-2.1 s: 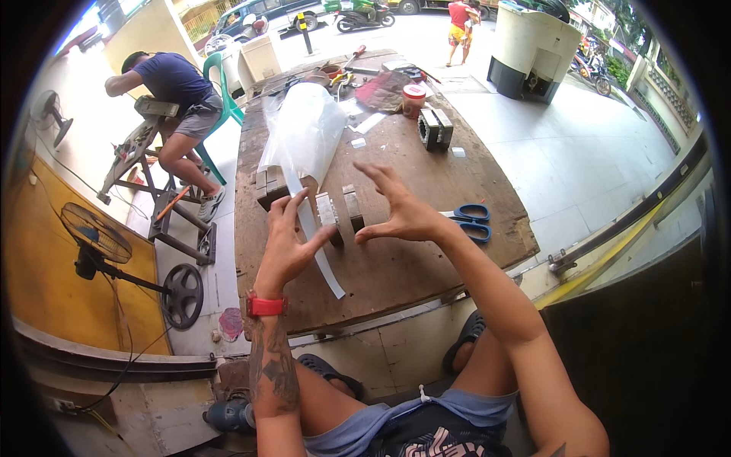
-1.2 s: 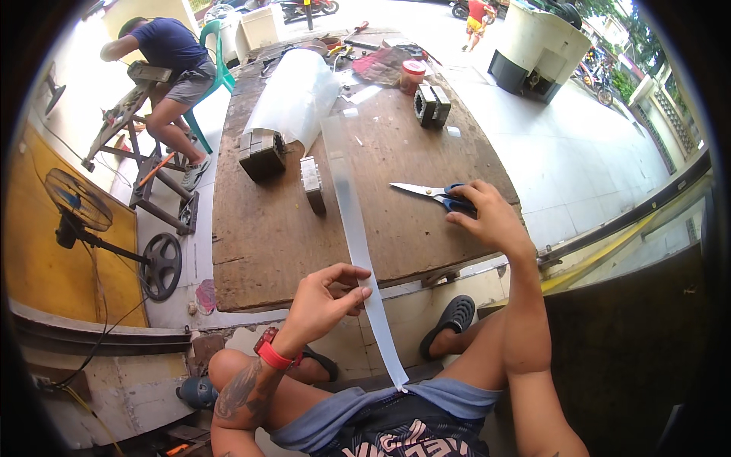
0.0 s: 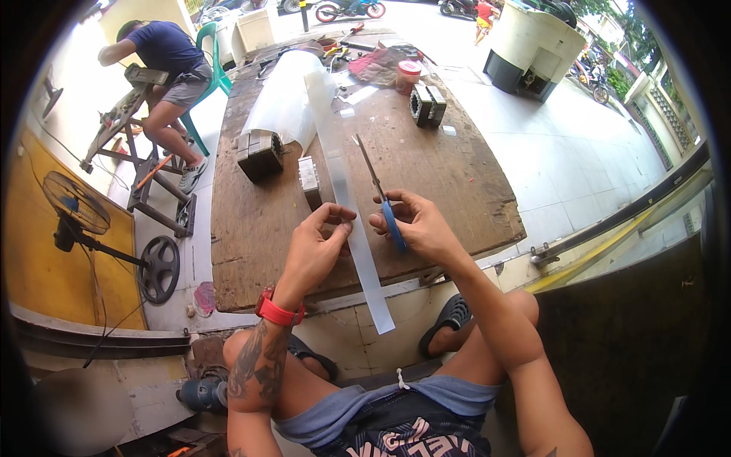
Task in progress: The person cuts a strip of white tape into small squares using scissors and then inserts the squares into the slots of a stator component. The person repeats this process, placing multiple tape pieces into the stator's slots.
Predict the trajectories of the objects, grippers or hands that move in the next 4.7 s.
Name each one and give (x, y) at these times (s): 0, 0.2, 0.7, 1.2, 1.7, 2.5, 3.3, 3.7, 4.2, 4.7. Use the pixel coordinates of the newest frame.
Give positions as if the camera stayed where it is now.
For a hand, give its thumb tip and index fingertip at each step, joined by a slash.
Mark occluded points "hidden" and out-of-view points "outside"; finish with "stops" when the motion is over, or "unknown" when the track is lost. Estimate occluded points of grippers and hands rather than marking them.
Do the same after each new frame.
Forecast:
long translucent white tape strip: (346, 203) (348, 206) (327, 208) (328, 218) (331, 218) (340, 225) (359, 243) (340, 229) (335, 229) (348, 249)
blue-handled scissors: (383, 200) (375, 204) (383, 219) (369, 256) (372, 261) (376, 261) (378, 247) (386, 230) (393, 235) (374, 260)
left hand: (348, 223)/(351, 218) (349, 228)/(338, 217) (328, 206)/(317, 180) (321, 207)/(302, 175) (324, 207)/(306, 173) (338, 217)/(318, 180) (352, 227)/(337, 191) (328, 215)/(318, 181) (325, 214)/(311, 175) (329, 214)/(309, 172)
right hand: (371, 222)/(377, 201) (362, 225)/(366, 208) (366, 246)/(371, 222) (357, 280)/(359, 255) (365, 278)/(364, 255) (364, 275)/(366, 253) (367, 267)/(372, 247) (363, 258)/(365, 239) (371, 260)/(373, 240) (368, 277)/(369, 254)

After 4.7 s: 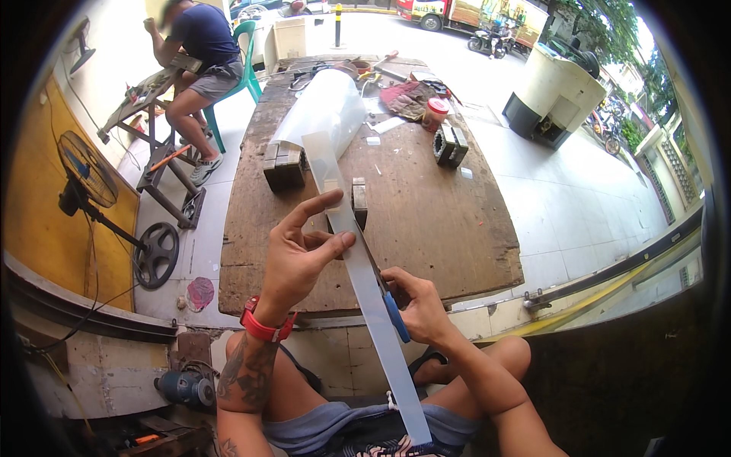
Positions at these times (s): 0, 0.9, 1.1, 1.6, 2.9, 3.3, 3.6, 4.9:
long translucent white tape strip: (362, 274) (361, 275) (362, 280) (364, 273) (370, 279) (375, 283) (381, 290) (379, 296)
left hand: (350, 240)/(335, 195) (351, 243)/(336, 199) (350, 243)/(336, 198) (352, 239)/(338, 195) (359, 246)/(345, 200) (368, 252)/(354, 207) (374, 257)/(362, 212) (357, 240)/(343, 194)

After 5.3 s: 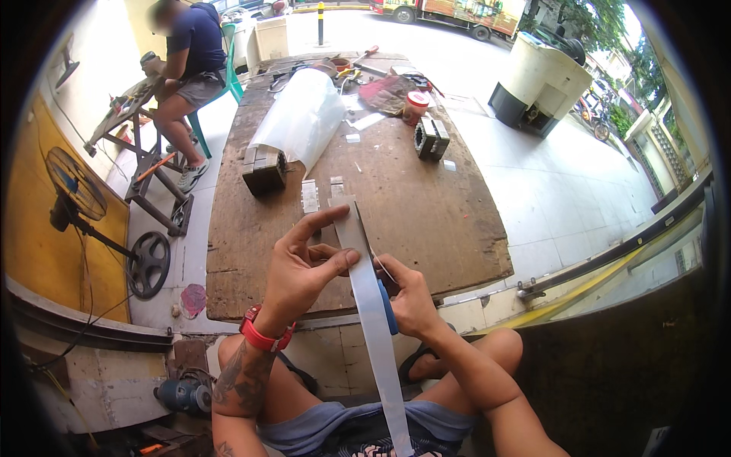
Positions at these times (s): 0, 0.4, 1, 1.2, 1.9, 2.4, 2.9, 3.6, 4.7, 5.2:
long translucent white tape strip: (372, 314) (369, 318) (327, 272) (344, 284) (356, 241) (391, 269) (396, 280) (399, 282) (393, 284) (386, 283)
blue-handled scissors: (380, 286) (386, 259) (442, 209) stops
left hand: (353, 258)/(340, 210) (359, 261)/(343, 213) (311, 231)/(286, 202) (305, 221)/(282, 199) (319, 266)/(313, 234) (319, 316)/(315, 276) (312, 319)/(314, 305) (292, 312)/(305, 296) (286, 323)/(297, 297) (303, 326)/(306, 297)
right hand: (359, 292)/(364, 271) (371, 269)/(378, 255) (359, 261)/(362, 248) (331, 267)/(333, 267) (378, 256)/(373, 238) (386, 289)/(383, 270) (336, 317)/(331, 305) (345, 308)/(324, 295) (341, 308)/(317, 292) (322, 301)/(311, 287)

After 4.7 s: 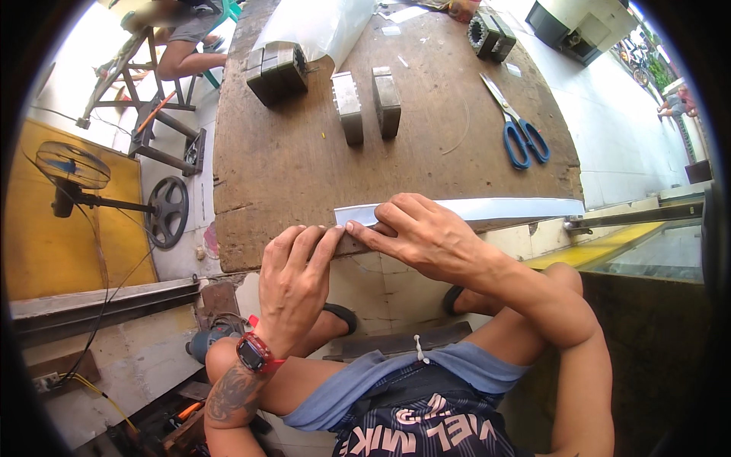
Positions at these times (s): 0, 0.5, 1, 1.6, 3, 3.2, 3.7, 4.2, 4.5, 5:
long translucent white tape strip: (459, 210) (449, 208) (466, 208) (480, 207) (439, 208) (438, 207) (420, 212) (398, 210) (408, 210) (413, 209)
left hand: (322, 263)/(334, 230) (342, 265)/(345, 230) (336, 265)/(349, 223) (358, 265)/(364, 221) (378, 255)/(395, 220) (390, 255)/(404, 221) (376, 256)/(382, 220) (363, 262)/(365, 226) (368, 259)/(374, 226) (380, 254)/(389, 223)
right hand: (391, 241)/(361, 222) (367, 233)/(352, 216) (401, 238)/(388, 223) (419, 238)/(406, 223) (450, 234)/(441, 222) (453, 232)/(444, 219) (435, 236)/(421, 222) (422, 235)/(408, 223) (429, 235)/(417, 222) (443, 231)/(427, 218)

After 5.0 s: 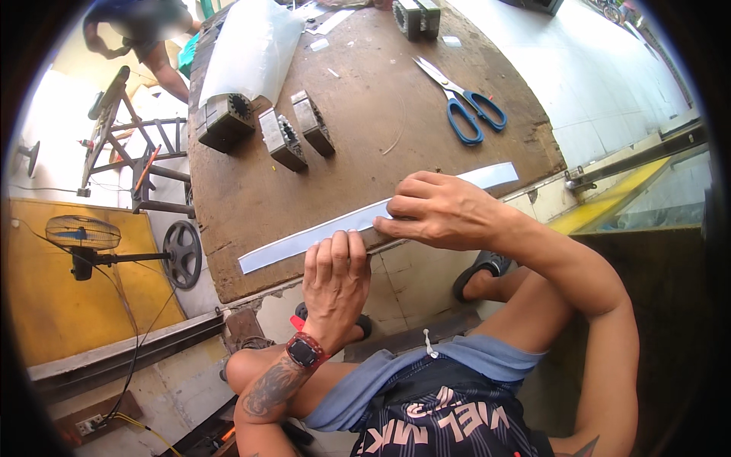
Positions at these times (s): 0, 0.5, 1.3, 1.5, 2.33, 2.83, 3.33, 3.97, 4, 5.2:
long translucent white tape strip: (375, 214) (350, 221) (352, 218) (336, 223) (327, 224) (328, 223) (308, 226) stops
left hand: (359, 261)/(354, 232) (337, 268)/(325, 236) (362, 260)/(349, 228) (349, 264)/(331, 232) (360, 263)/(348, 225) (370, 260)/(360, 223) (353, 264)/(342, 227) (366, 260)/(353, 223) (369, 258)/(358, 221) (386, 247)/(391, 208)
right hand: (406, 229)/(385, 221) (381, 236)/(362, 230) (401, 229)/(381, 222) (383, 231)/(358, 224) (394, 225)/(381, 217) (408, 219)/(389, 212) (385, 227)/(372, 219) (404, 225)/(389, 214) (404, 225)/(389, 214) (430, 212)/(417, 204)

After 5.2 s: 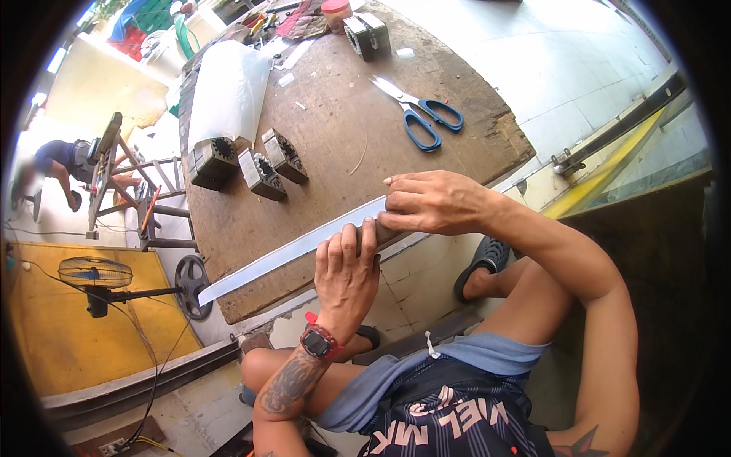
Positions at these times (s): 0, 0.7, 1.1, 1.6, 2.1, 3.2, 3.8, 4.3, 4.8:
long translucent white tape strip: (297, 247) (315, 269) (262, 232) (288, 197) (237, 211) (365, 160) (302, 291) (321, 103) (307, 110)
blue-handled scissors: (415, 107) (409, 104) (419, 85) (332, 211) (338, 217) (363, 211) (354, 275) (348, 201) (339, 273)
left hand: (372, 258)/(368, 222) (292, 294)/(291, 271) (267, 248)/(250, 235) (285, 230)/(280, 222) (248, 237)/(241, 230) (290, 250)/(285, 245) (237, 302)/(230, 298) (293, 263)/(295, 239) (298, 257)/(312, 259)
right hand: (403, 220)/(389, 214) (412, 112)/(424, 85) (423, 84)/(418, 67) (333, 188)/(321, 167) (333, 198)/(323, 173) (336, 194)/(326, 186) (355, 255)/(327, 225) (325, 174)/(308, 167) (309, 257)/(296, 246)

